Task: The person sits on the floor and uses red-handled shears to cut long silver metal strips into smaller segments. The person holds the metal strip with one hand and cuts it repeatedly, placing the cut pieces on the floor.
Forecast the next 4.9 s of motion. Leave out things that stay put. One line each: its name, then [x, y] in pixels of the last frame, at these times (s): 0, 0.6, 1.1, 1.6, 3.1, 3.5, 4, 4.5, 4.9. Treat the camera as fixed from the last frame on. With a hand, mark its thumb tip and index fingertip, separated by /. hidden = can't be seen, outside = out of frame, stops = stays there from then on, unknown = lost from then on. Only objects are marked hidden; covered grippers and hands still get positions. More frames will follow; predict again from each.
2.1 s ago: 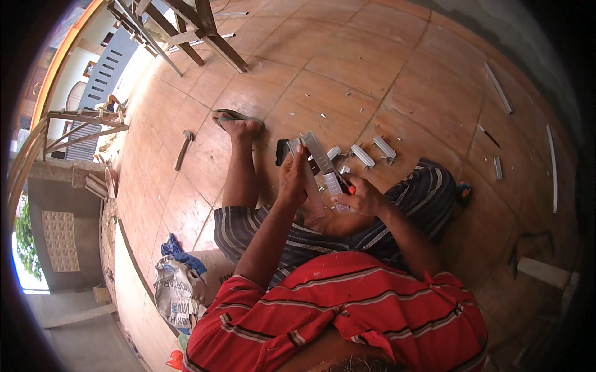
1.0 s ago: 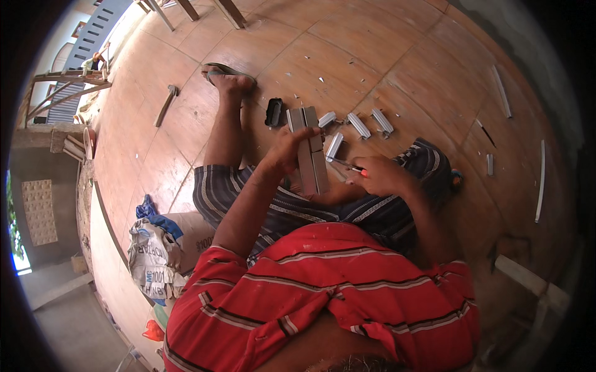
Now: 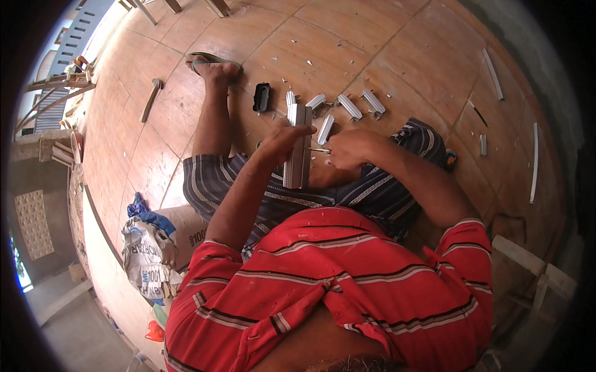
red-handled shears: [325, 151] [323, 154] [349, 142] [345, 132] [325, 134] [324, 137] [324, 137] stops
long folded silver metal strip: [298, 145] [298, 147] [300, 135] [311, 128] [307, 113] [311, 115] [309, 111] [314, 117] [311, 120]
left hand: [311, 130]/[307, 130] [312, 128]/[309, 130] [304, 113]/[310, 115] [302, 125]/[319, 119] [302, 134]/[300, 134] [305, 139]/[297, 133] [300, 137]/[293, 131] [308, 144]/[305, 141] [303, 140]/[297, 133]
right hand: [331, 164]/[344, 159] [331, 164]/[339, 161] [348, 158]/[354, 150] [327, 146]/[327, 132] [322, 142]/[330, 137] [323, 145]/[333, 143] [322, 146]/[334, 144] [327, 148]/[339, 146] [328, 148]/[340, 143]

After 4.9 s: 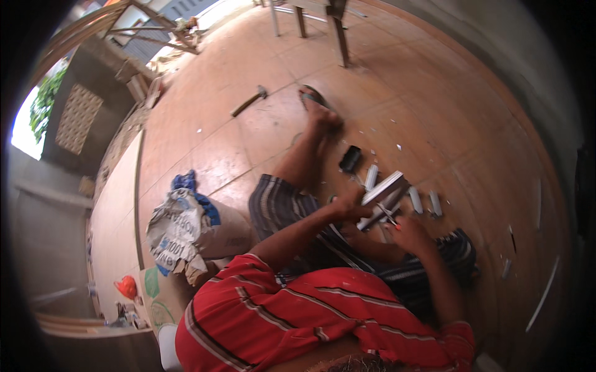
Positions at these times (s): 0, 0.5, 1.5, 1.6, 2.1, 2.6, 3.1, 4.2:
red-handled shears: [391, 219] [430, 220] [380, 214] [380, 214] [381, 218] [382, 225] [382, 223] [386, 207]
long folded silver metal strip: [384, 197] [384, 181] [358, 193] [359, 193] [369, 205] [378, 210] [379, 209] [381, 189]
left hand: [370, 211]/[367, 202] [369, 188]/[365, 187] [368, 211]/[356, 215] [368, 213]/[357, 216] [365, 215]/[369, 211] [369, 217]/[360, 209] [370, 217]/[360, 207] [365, 193]/[362, 186]
right hand: [388, 226]/[397, 227] [425, 219]/[417, 218] [381, 223]/[389, 226] [379, 223]/[388, 226] [387, 229]/[388, 227] [383, 235]/[387, 237] [386, 234]/[387, 237] [384, 217]/[390, 214]

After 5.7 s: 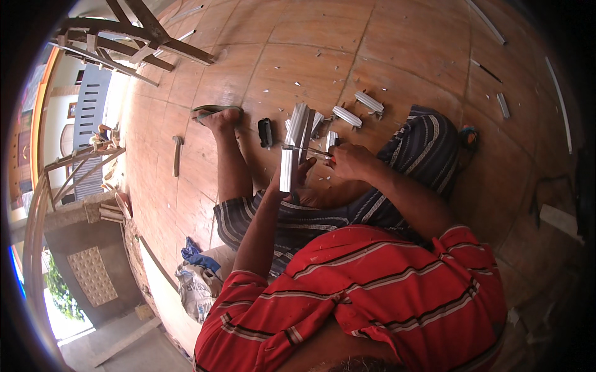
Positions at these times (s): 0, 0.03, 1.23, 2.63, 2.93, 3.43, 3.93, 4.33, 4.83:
long folded silver metal strip: [295, 145] [296, 145] [281, 143] [290, 139] stops
left hand: [314, 162]/[305, 169] [314, 162]/[305, 168] [301, 163]/[296, 164] [288, 149]/[307, 145] [301, 156]/[301, 157] [309, 158]/[307, 159] [309, 160]/[307, 160] [311, 159]/[305, 157] [308, 158]/[302, 158]
right hand: [328, 163]/[337, 158] [329, 163]/[337, 158] [324, 160]/[330, 154] [320, 151]/[321, 143] [324, 154]/[331, 148] [326, 158]/[335, 153] stops

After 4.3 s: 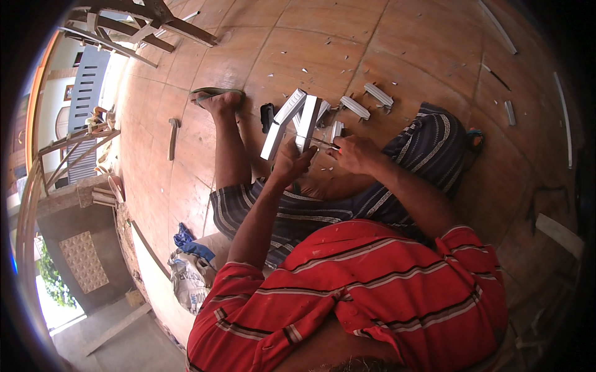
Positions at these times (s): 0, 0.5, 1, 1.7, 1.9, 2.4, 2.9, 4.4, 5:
red-handled shears: [328, 144] [328, 145] [327, 149] [328, 144] [327, 142] [325, 145] [327, 146] [334, 131] [328, 139]
long folded silver metal strip: [293, 122] [292, 123] [292, 126] [278, 118] [285, 119] [289, 120] [291, 123] [303, 113] [305, 117]
left hand: [314, 149]/[309, 146] [312, 148]/[305, 147] [307, 157]/[305, 156] [304, 139]/[300, 142] [307, 142]/[303, 145] [308, 147]/[295, 146] [312, 152]/[304, 151] [313, 141]/[308, 146] [314, 143]/[307, 146]
right hand: [330, 152]/[340, 147] [329, 152]/[339, 148] [328, 157]/[337, 152] [333, 154]/[336, 148] [331, 150]/[333, 141] [333, 153]/[335, 146] [337, 155]/[338, 148] [327, 139]/[329, 129] [338, 149]/[339, 140]

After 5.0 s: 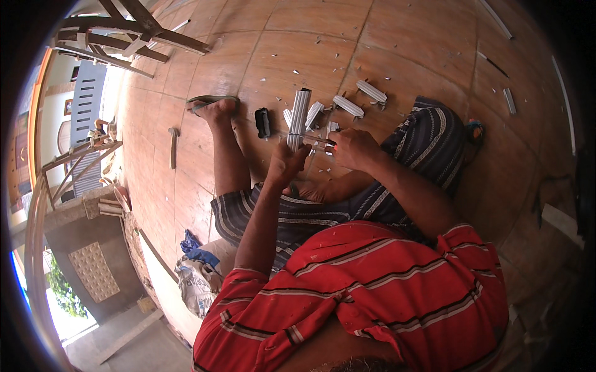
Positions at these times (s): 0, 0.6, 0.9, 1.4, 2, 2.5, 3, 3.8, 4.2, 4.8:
red-handled shears: [323, 140] [324, 142] [330, 137] [344, 115] [341, 125] [351, 102] [350, 110] [327, 128] [333, 129] [336, 127]
long folded silver metal strip: [299, 120] [299, 123] [293, 120] [315, 130] [322, 140] [321, 130] [290, 111] [316, 108] [325, 114] [309, 122]
left hand: [309, 145]/[303, 149] [310, 152]/[300, 150] [311, 148]/[301, 150] [332, 171]/[317, 150] [310, 147]/[333, 140] [309, 128]/[293, 122] [275, 117]/[275, 120] [292, 128]/[298, 127] [300, 130]/[308, 130] [295, 138]/[297, 130]
right hand: [334, 150]/[335, 141] [328, 152]/[335, 145] [320, 148]/[327, 138] [328, 109]/[331, 122] [324, 118]/[322, 126] [344, 87]/[333, 90] [336, 114]/[340, 119] [324, 134]/[329, 132] [329, 138]/[335, 132] [326, 138]/[334, 136]

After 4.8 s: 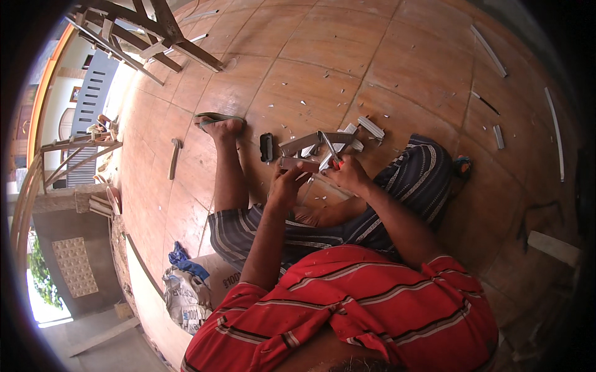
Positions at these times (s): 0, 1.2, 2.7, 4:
right hand: [325, 168]/[333, 166] [326, 180]/[330, 171] stops

